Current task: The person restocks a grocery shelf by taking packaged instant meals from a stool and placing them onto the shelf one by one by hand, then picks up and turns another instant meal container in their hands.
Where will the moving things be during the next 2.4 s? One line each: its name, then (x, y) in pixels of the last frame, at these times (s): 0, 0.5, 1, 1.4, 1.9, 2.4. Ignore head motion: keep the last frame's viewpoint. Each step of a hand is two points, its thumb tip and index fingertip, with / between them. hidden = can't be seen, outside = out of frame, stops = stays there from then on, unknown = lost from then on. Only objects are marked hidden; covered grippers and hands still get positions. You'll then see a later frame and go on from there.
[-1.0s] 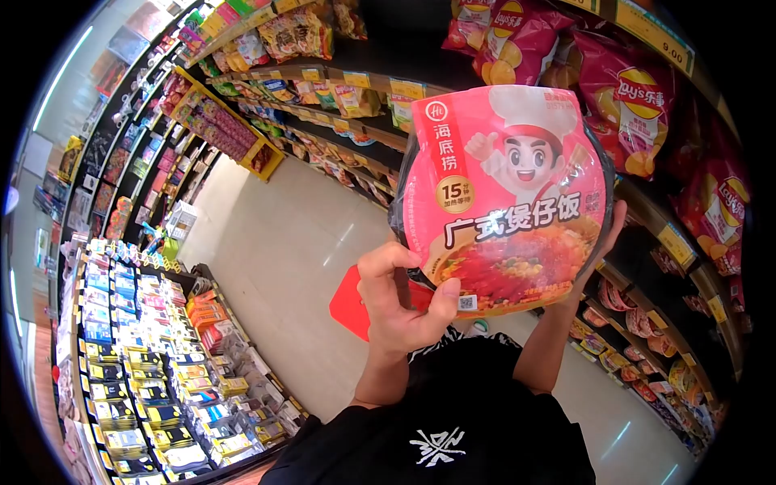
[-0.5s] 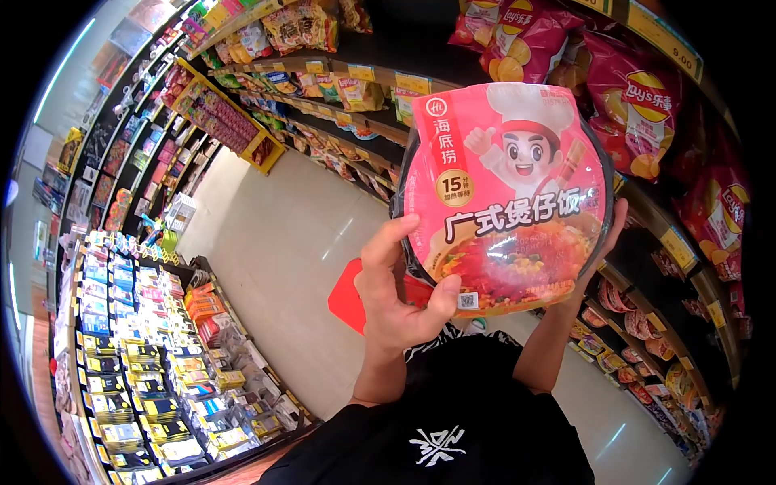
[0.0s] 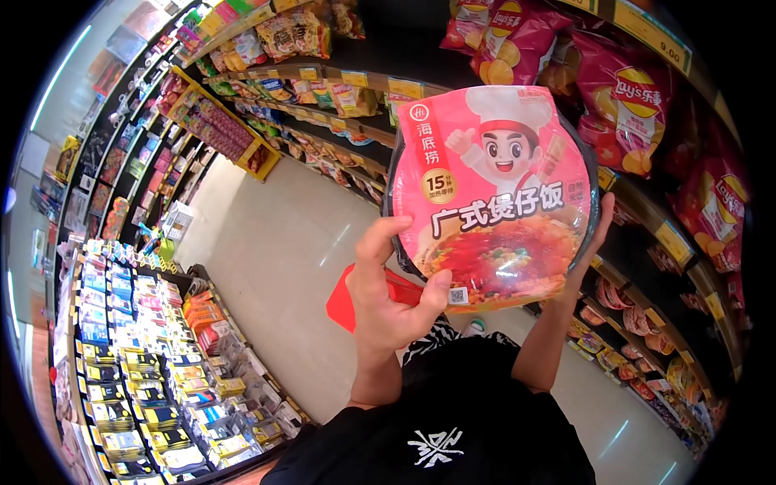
pink instant rice meal container: (491, 200) (487, 204) (477, 211) (486, 223) (442, 215) (467, 199)
left hand: (445, 273)/(399, 216) (443, 279)/(399, 251) (430, 321)/(370, 262) (421, 367)/(337, 257) (369, 305)/(343, 222) (412, 294)/(388, 201)
right hand: (560, 223)/(602, 196) (549, 229)/(598, 195) (500, 259)/(588, 199) (504, 273)/(587, 193) (494, 322)/(559, 199) (496, 272)/(583, 183)

